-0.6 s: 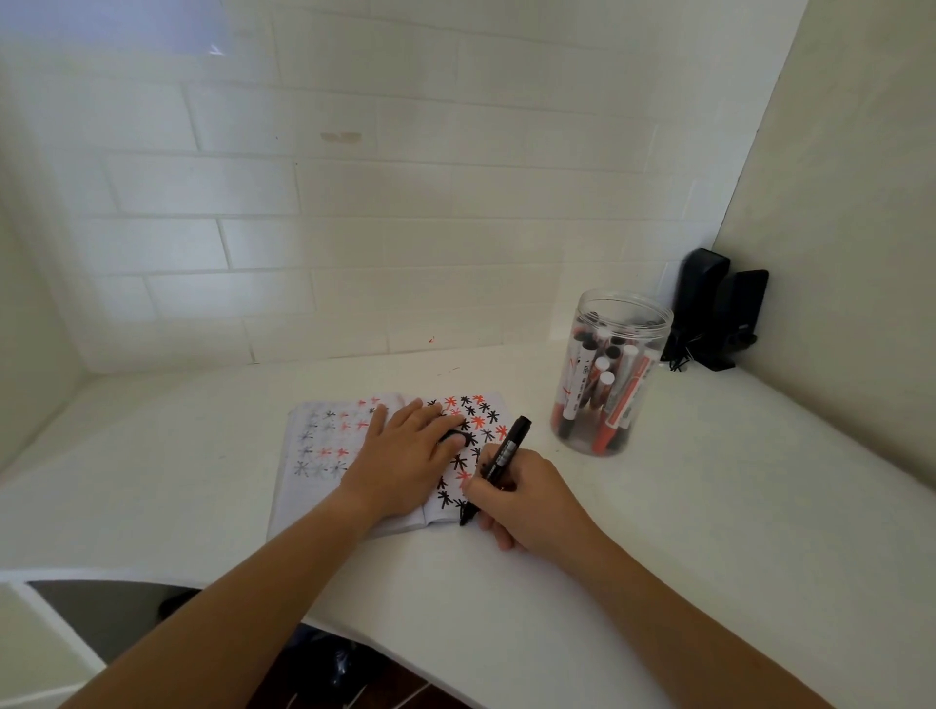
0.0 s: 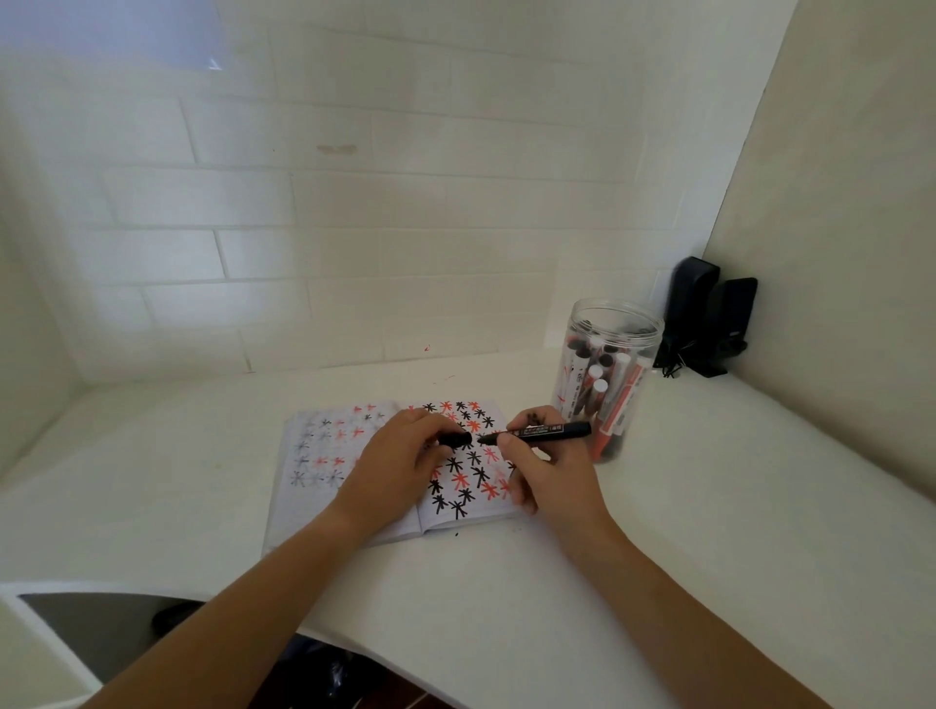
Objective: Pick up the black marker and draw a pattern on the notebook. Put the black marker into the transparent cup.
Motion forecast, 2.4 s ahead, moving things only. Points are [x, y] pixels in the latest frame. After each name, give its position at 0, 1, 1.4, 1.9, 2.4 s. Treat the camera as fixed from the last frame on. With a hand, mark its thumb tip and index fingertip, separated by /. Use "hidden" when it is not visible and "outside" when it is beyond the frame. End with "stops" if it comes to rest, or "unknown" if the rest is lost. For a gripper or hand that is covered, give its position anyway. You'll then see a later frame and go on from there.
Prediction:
black marker: [537, 433] [505, 450] [498, 462] [500, 437] [629, 298]
black marker cap: [455, 439] [447, 441] [449, 456] [455, 446] [614, 324]
right hand: [501, 435]/[514, 435] [502, 451]/[508, 449] [489, 459]/[508, 463] [520, 428]/[518, 412] [640, 265]/[639, 254]

